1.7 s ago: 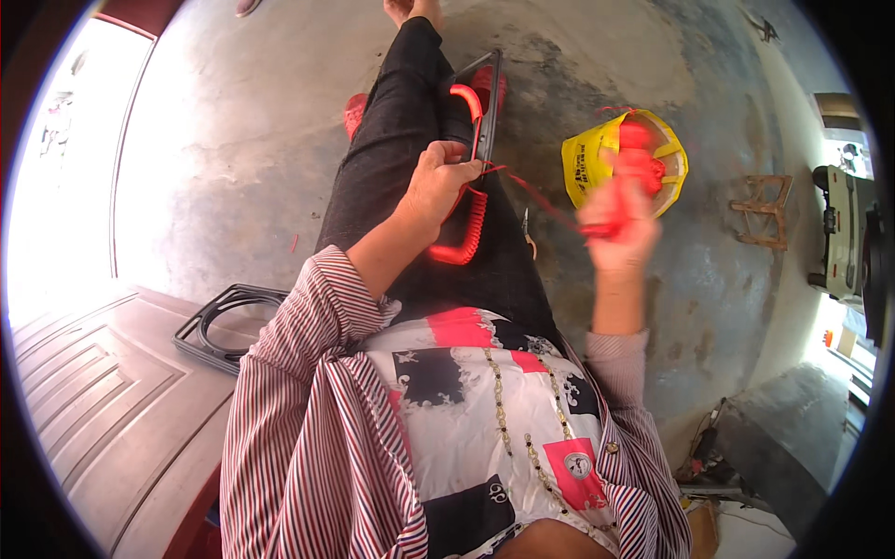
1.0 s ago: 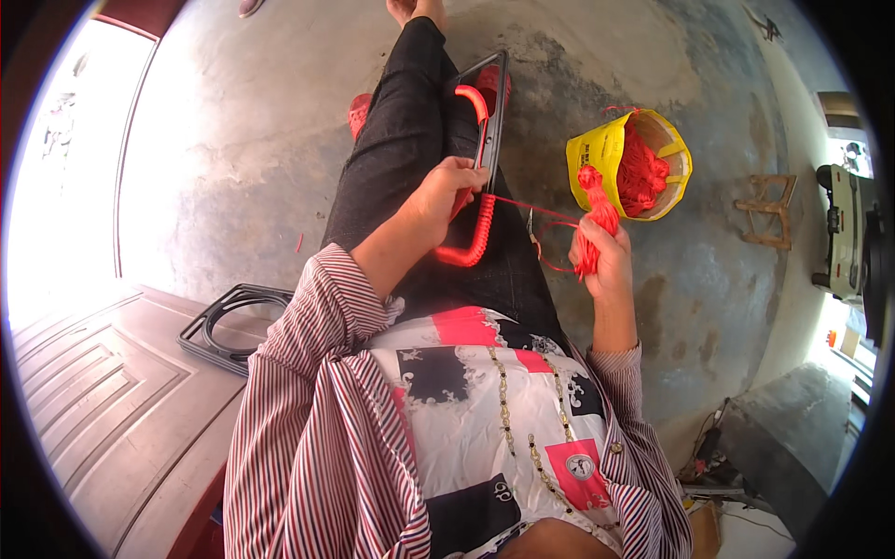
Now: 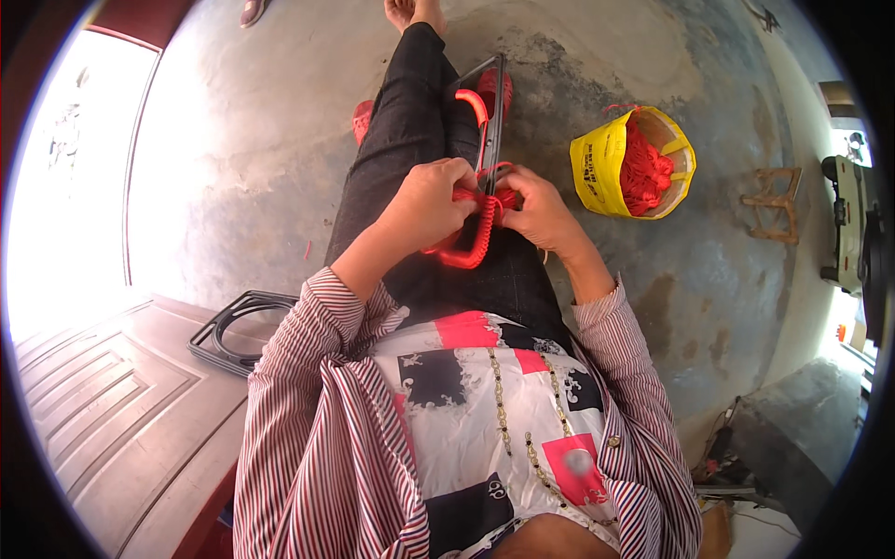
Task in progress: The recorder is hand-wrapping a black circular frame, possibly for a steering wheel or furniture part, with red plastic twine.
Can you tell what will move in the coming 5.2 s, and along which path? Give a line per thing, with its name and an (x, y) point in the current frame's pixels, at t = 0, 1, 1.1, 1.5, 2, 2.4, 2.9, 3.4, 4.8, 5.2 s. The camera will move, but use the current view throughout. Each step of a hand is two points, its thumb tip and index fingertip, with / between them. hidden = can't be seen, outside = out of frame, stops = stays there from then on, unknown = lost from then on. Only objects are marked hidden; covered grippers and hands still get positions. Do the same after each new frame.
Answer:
black frame partly wrapped in red twine: (488, 165) (488, 166) (487, 167) (479, 148) (479, 148) (489, 165) (487, 166) (486, 161) (495, 164) (495, 167)
bundle of red plastic twine: (482, 201) (570, 231) (542, 253) (638, 271) (474, 206) (725, 195) (671, 236) (438, 159) (562, 215) (564, 244)
left hand: (468, 202)/(469, 189) (482, 193)/(490, 184) (482, 194)/(488, 187) (528, 181)/(526, 180) (446, 159)/(439, 160) (486, 159)/(489, 162) (472, 178)/(465, 160) (425, 161)/(450, 128) (489, 192)/(493, 186) (487, 195)/(490, 188)
right hand: (490, 221)/(493, 196) (552, 219)/(552, 225) (526, 257)/(529, 257) (667, 279)/(639, 262) (502, 195)/(505, 168) (742, 183)/(721, 171) (682, 233)/(659, 220) (561, 175)/(540, 158) (544, 203)/(548, 194) (549, 234)/(546, 220)

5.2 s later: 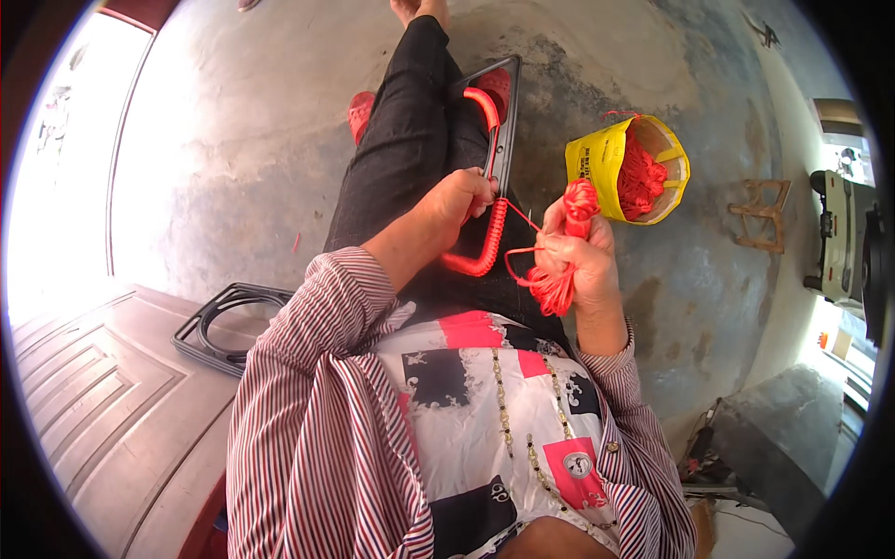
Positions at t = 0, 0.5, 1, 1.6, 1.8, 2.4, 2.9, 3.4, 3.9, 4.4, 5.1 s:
black frame partly wrapped in red twine: (498, 168) (497, 164) (496, 163) (487, 175) (482, 168) (493, 187) (495, 160) (494, 161) (497, 169) stops
bundle of red plastic twine: (566, 249) (514, 213) (538, 244) (564, 270) (509, 210) (511, 216) (701, 259) (659, 268) (468, 148) (488, 201) (633, 359)
left hand: (487, 194)/(490, 188) (490, 176)/(499, 179) (484, 161)/(491, 167) (491, 170)/(477, 173) (467, 167)/(468, 179) (491, 186)/(475, 182) (491, 166)/(489, 169) (485, 177)/(484, 169) (462, 146)/(477, 119) (465, 206)/(464, 189) (483, 190)/(491, 179)
right hand: (553, 238)/(550, 225) (490, 189)/(486, 192) (520, 230)/(519, 216) (551, 289)/(549, 254) (507, 228)/(507, 202) (494, 219)/(501, 182) (746, 226)/(720, 221) (699, 245)/(674, 232) (576, 219)/(538, 192) (503, 217)/(507, 194) (705, 360)/(610, 274)

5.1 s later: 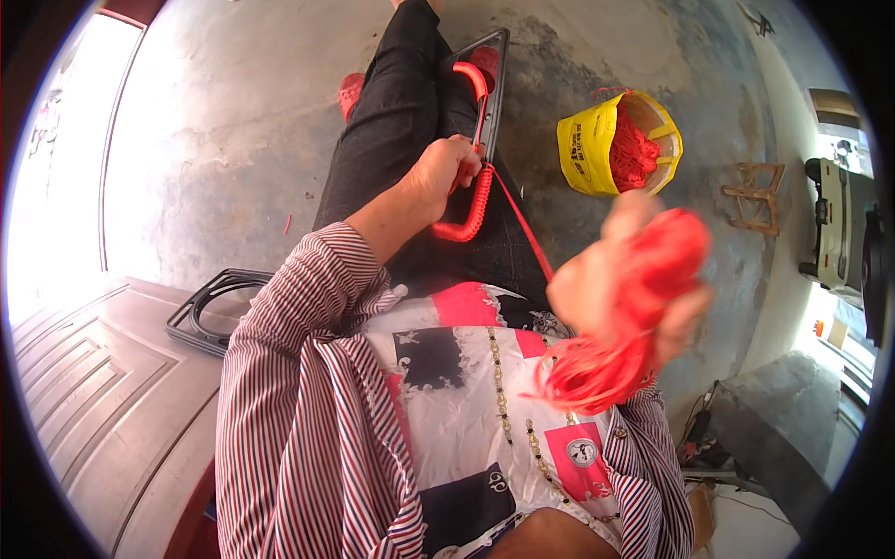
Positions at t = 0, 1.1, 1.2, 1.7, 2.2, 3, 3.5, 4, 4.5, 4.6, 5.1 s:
bundle of red plastic twine: (632, 310) (478, 184) (470, 172) (712, 192) (581, 183) (420, 107) (503, 155) (666, 209) (547, 225) (578, 216) (518, 191)
left hand: (474, 163)/(483, 153) (445, 129)/(439, 141) (460, 120)/(457, 136) (475, 143)/(470, 139) (475, 151)/(481, 153) (415, 103)/(429, 71) (455, 148)/(454, 127) (473, 168)/(488, 157) (477, 164)/(485, 160) (480, 167)/(487, 159) (448, 138)/(444, 150)
right hand: (710, 312)/(603, 227) (494, 173)/(496, 150) (490, 174)/(498, 142) (721, 182)/(712, 191) (570, 179)/(570, 178) (574, 142)/(539, 139) (519, 172)/(524, 149) (678, 187)/(663, 165) (526, 220)/(531, 204) (560, 208)/(564, 192) (521, 194)/(515, 179)

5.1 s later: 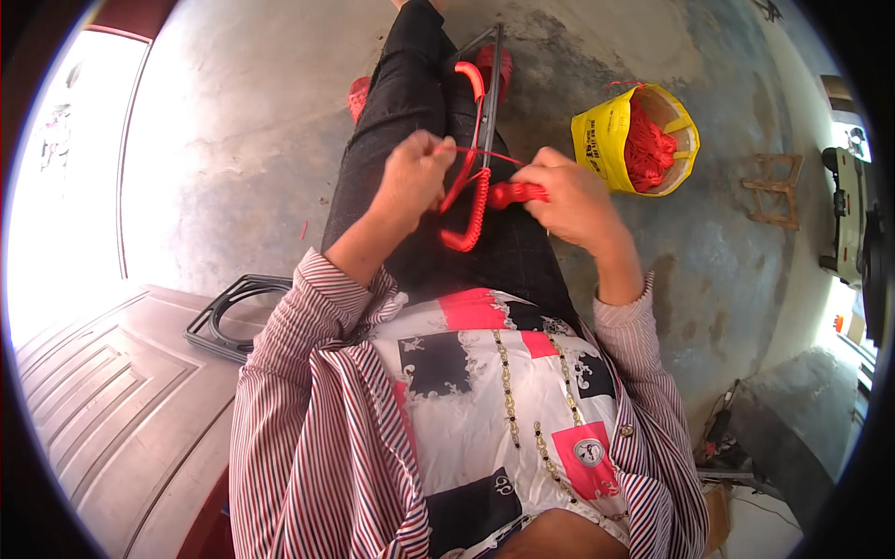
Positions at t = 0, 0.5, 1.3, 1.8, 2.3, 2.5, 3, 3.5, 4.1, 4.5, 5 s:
bundle of red plastic twine: (529, 193) (513, 156) (550, 184) (569, 197) (438, 163) (474, 181) (615, 150) (537, 201) (736, 215) (596, 194) (491, 180)
left hand: (454, 142)/(452, 154) (499, 134)/(495, 132) (477, 158)/(491, 148) (498, 170)/(494, 143) (419, 137)/(443, 106) (448, 196)/(467, 171) (478, 163)/(493, 154) (485, 173)/(497, 160) (537, 211)/(558, 169) (444, 136)/(437, 132) (458, 162)/(450, 162)
right hand: (531, 196)/(526, 181) (506, 177)/(508, 141) (536, 175)/(538, 173) (589, 174)/(556, 167) (563, 150)/(546, 147) (492, 202)/(491, 176) (667, 153)/(650, 117) (521, 184)/(522, 174) (760, 193)/(741, 159) (599, 206)/(591, 170) (494, 186)/(497, 161)

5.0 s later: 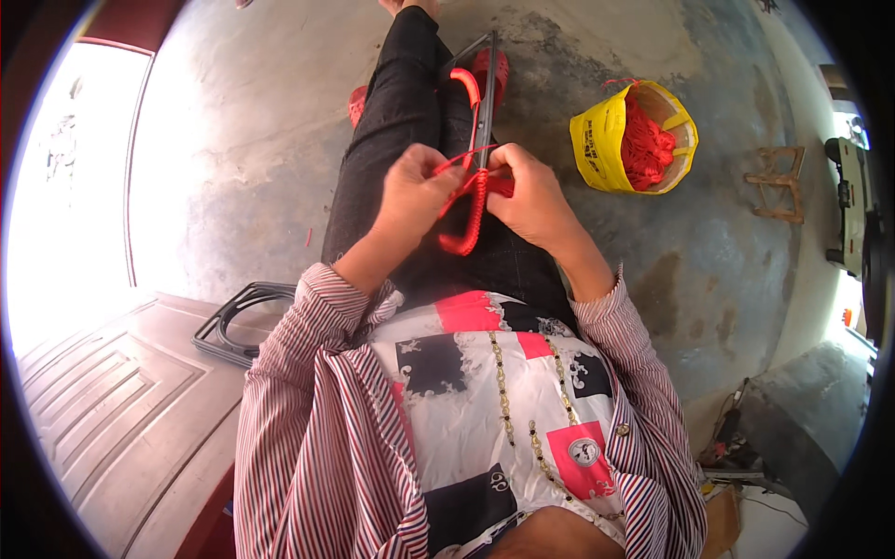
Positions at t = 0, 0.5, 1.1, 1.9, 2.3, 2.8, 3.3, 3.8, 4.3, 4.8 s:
bundle of red plastic twine: (489, 183) (609, 157) (522, 184) (605, 213) (414, 113) (497, 169) (688, 204) (599, 177) (631, 207) (579, 190)
left hand: (456, 165)/(448, 166) (451, 118)/(454, 120) (474, 151)/(477, 140) (497, 175)/(489, 144) (418, 103)/(417, 60) (462, 166)/(459, 146) (485, 172)/(499, 161) (484, 174)/(499, 163) (487, 169)/(497, 164) (486, 153)/(487, 156)
right hand: (492, 188)/(495, 164) (655, 132)/(628, 103) (519, 167)/(517, 162) (629, 187)/(594, 185) (573, 146)/(540, 144) (523, 179)/(526, 162) (697, 182)/(696, 173) (577, 162)/(581, 158) (617, 194)/(617, 169) (566, 155)/(564, 166)

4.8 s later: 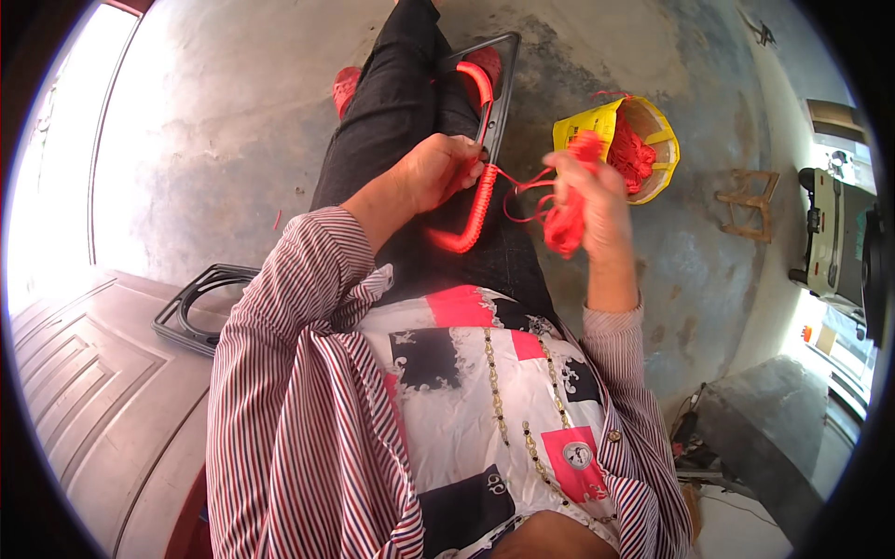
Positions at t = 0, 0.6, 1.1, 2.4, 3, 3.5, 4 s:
bundle of red plastic twine: (573, 196) (509, 202) (518, 206) (599, 220) (522, 200) (477, 162) (710, 212)
left hand: (479, 148)/(480, 151) (486, 158)/(480, 155) (482, 181)/(488, 156) (475, 177)/(484, 158) (444, 131)/(432, 134) (495, 150)/(476, 150) (463, 139)/(465, 120)
right hand: (565, 161)/(560, 171) (489, 187)/(490, 187) (498, 183)/(499, 187) (607, 190)/(595, 187) (533, 213)/(524, 189) (483, 183)/(498, 145) (729, 199)/(722, 207)

